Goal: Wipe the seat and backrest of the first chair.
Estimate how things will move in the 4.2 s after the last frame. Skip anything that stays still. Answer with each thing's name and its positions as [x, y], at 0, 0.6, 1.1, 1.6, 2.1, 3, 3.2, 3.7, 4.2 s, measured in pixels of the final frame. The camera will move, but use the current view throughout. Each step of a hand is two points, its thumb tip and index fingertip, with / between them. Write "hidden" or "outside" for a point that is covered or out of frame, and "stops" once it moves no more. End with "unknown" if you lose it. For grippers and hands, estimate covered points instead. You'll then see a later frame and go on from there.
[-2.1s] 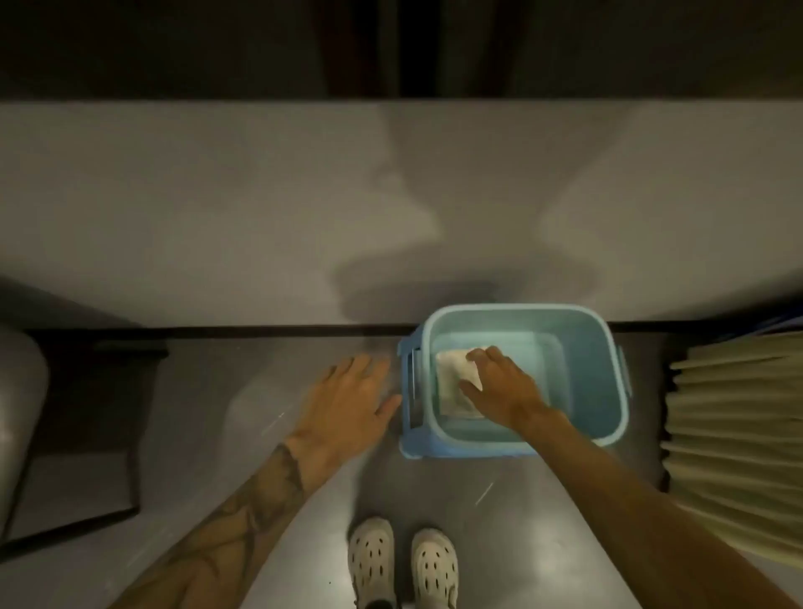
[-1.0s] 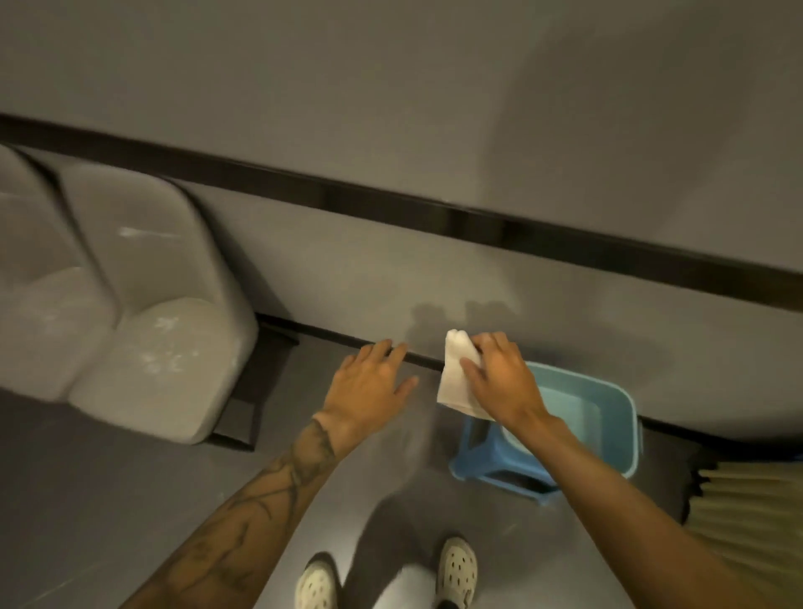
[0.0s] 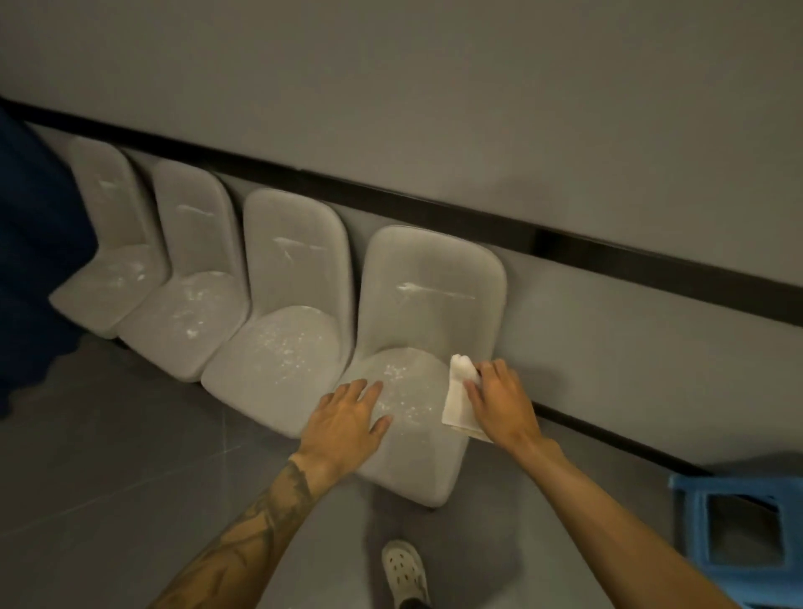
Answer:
white rag: [465, 398] [420, 401] [425, 412] [428, 404] [430, 397] [413, 388] [430, 390] [425, 377] [404, 408]
left hand: [388, 411]/[378, 374] [346, 387]/[348, 365] [356, 402]/[358, 388] [358, 392]/[359, 380] stops
right hand: [469, 380]/[475, 373] [426, 392]/[434, 390] [422, 414]/[433, 407] [428, 398]/[436, 397] [435, 393]/[444, 391] [416, 382]/[425, 384] [435, 386]/[443, 387] [429, 373]/[438, 374] [408, 401]/[414, 400]

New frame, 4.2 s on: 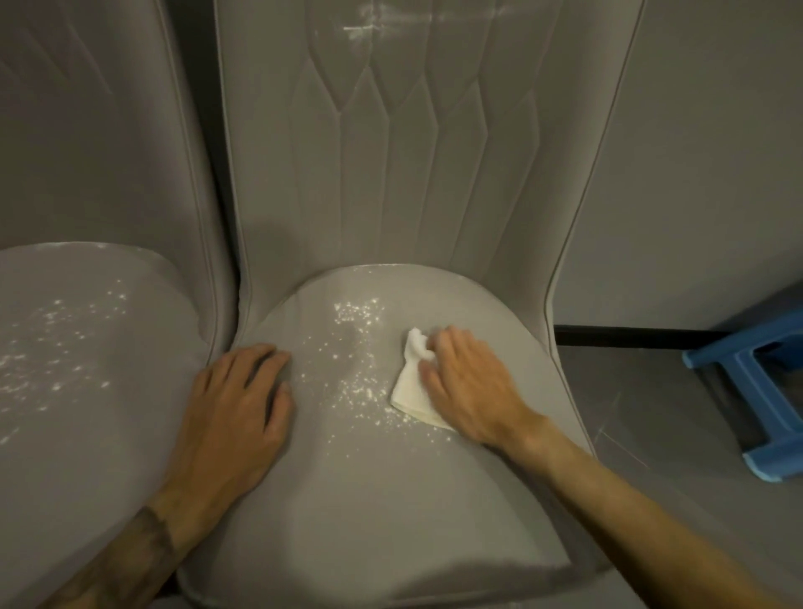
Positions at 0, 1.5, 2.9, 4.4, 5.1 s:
white rag: [420, 379] [357, 321] [320, 327] [344, 413] [363, 419]
left hand: [279, 388]/[278, 359] [276, 386]/[278, 361] [203, 420]/[207, 400] [201, 420]/[203, 406] [203, 420]/[203, 405]
right hand: [429, 357]/[434, 354] [371, 304]/[381, 303] [334, 301]/[348, 296] [356, 387]/[366, 381] [379, 397]/[390, 389]

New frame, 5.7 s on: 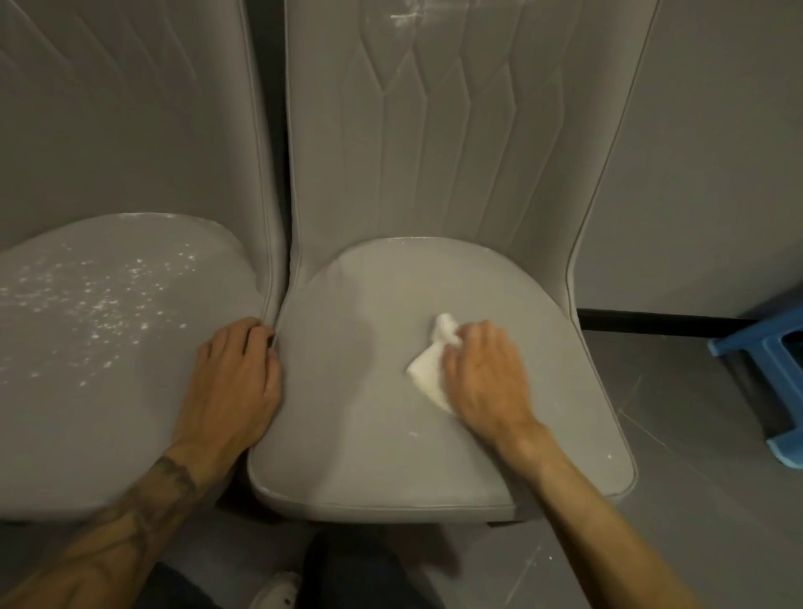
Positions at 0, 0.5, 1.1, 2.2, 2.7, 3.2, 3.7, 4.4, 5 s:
white rag: [437, 364] [357, 342] [288, 455] [380, 402] [433, 423] [520, 444] [499, 461] [247, 482] [480, 281]
left hand: [267, 356]/[265, 349] [249, 371]/[252, 366] [249, 380]/[249, 365] [289, 391]/[275, 378] [304, 387]/[283, 373] [302, 390]/[281, 372] [286, 393]/[280, 372] [231, 411]/[236, 383] [295, 308]/[294, 305]
right hand: [453, 349]/[464, 345] [376, 321]/[387, 317] [303, 429]/[314, 421] [406, 379]/[415, 372] [463, 400]/[467, 392] [543, 425]/[545, 422] [520, 443]/[529, 439] [271, 455]/[280, 446] [503, 264]/[512, 268]

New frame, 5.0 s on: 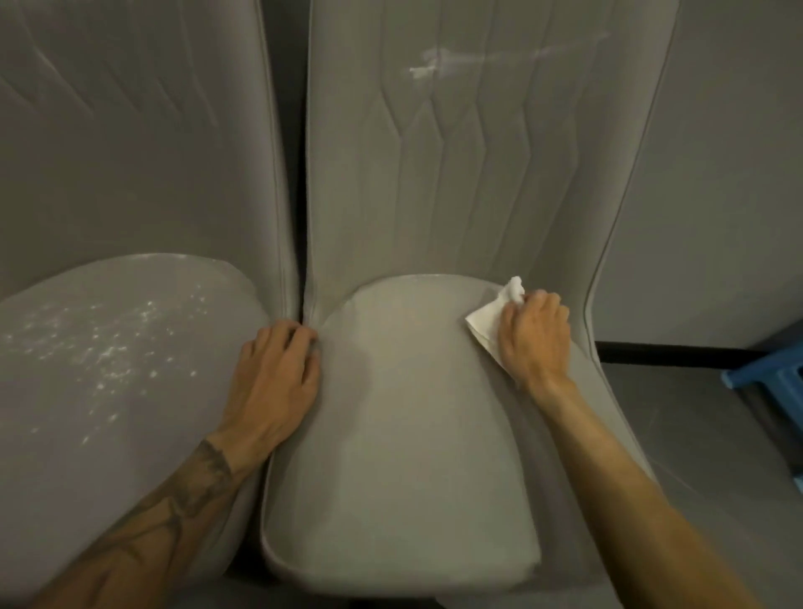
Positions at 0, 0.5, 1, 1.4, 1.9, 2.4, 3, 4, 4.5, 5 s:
white rag: [497, 323] [459, 291] [448, 289] [430, 288] [399, 290] [356, 304] [356, 309] [455, 287] [394, 259] [510, 116]
left hand: [310, 354]/[308, 350] [313, 340]/[311, 332] [315, 340]/[314, 331] [313, 340]/[313, 331] [316, 340]/[315, 331] [313, 342]/[313, 332] [309, 342]/[310, 333] [311, 340]/[309, 335] [330, 286]/[321, 273] [355, 57]/outside
right hand: [521, 305]/[530, 309] [478, 283]/[478, 281] [472, 281]/[471, 279] [449, 276]/[455, 278] [414, 285]/[416, 281] [370, 295]/[371, 292] [365, 297]/[365, 293] [476, 288]/[479, 281] [414, 245]/[407, 247] [521, 112]/[535, 90]

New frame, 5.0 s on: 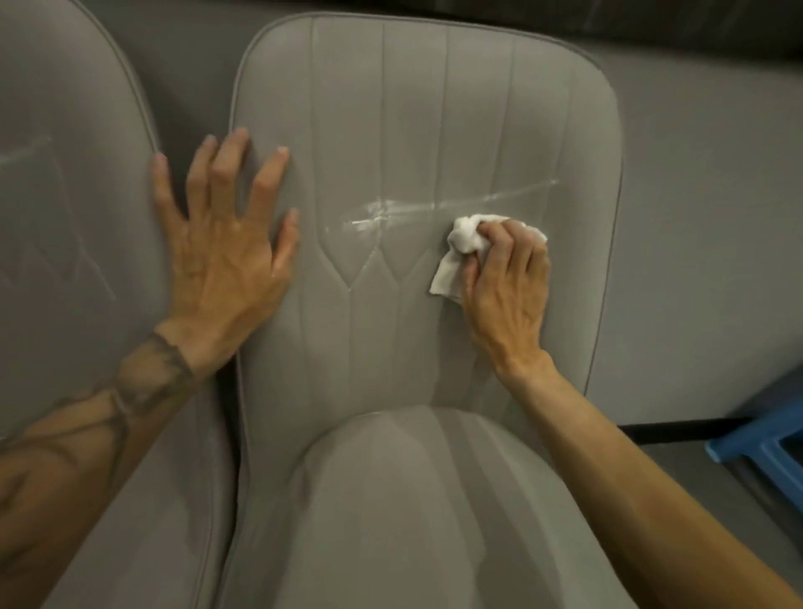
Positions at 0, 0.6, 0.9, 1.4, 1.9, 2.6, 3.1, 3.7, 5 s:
white rag: [467, 254] [519, 129] [461, 229] [489, 159] [468, 165] [444, 309] [467, 228] [383, 273] [360, 244]
left hand: [286, 214]/[271, 151] [277, 214]/[260, 147] [275, 221]/[260, 155] [273, 237]/[259, 173] stops
right hand: [479, 251]/[490, 228] [543, 117]/[559, 105] [468, 229]/[471, 203] [504, 147]/[520, 125] [484, 162]/[503, 144] [450, 305]/[458, 283] [481, 217]/[504, 206] [388, 270]/[398, 246] [365, 235]/[369, 213]

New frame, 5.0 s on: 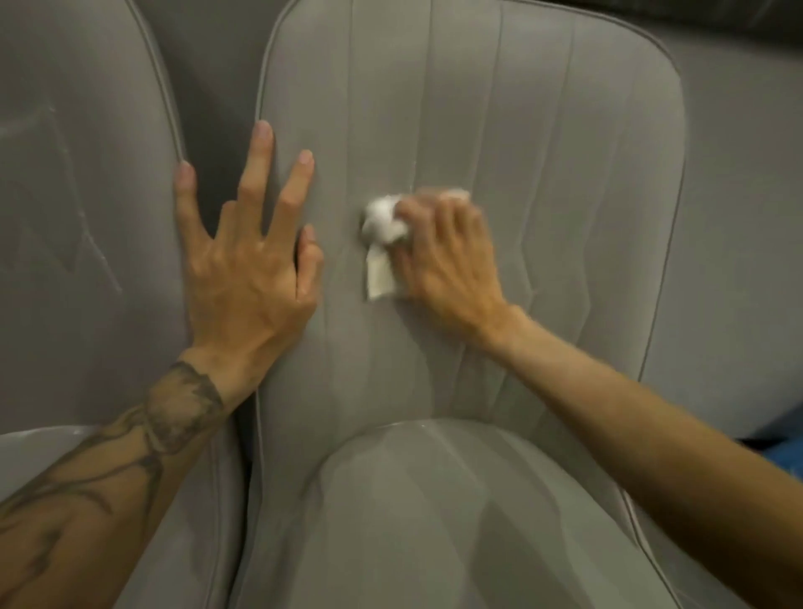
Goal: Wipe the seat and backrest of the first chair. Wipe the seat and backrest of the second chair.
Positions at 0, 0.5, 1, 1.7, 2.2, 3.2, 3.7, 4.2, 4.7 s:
white rag: [393, 240] [416, 160] [413, 94] [369, 293] [379, 239] [294, 246] [266, 577] outside outside
left hand: [297, 228]/[288, 155] [292, 225]/[288, 154] [290, 225]/[287, 155] [286, 268]/[283, 198] [274, 294]/[272, 230] [258, 321]/[247, 256] [217, 544]/[226, 491] outside outside
right hand: [399, 231]/[405, 206] [433, 148]/[444, 128] [445, 66]/[460, 64] [371, 280]/[380, 257] [394, 227]/[407, 208] [311, 232]/[323, 217] [268, 539]/[275, 535] outside outside

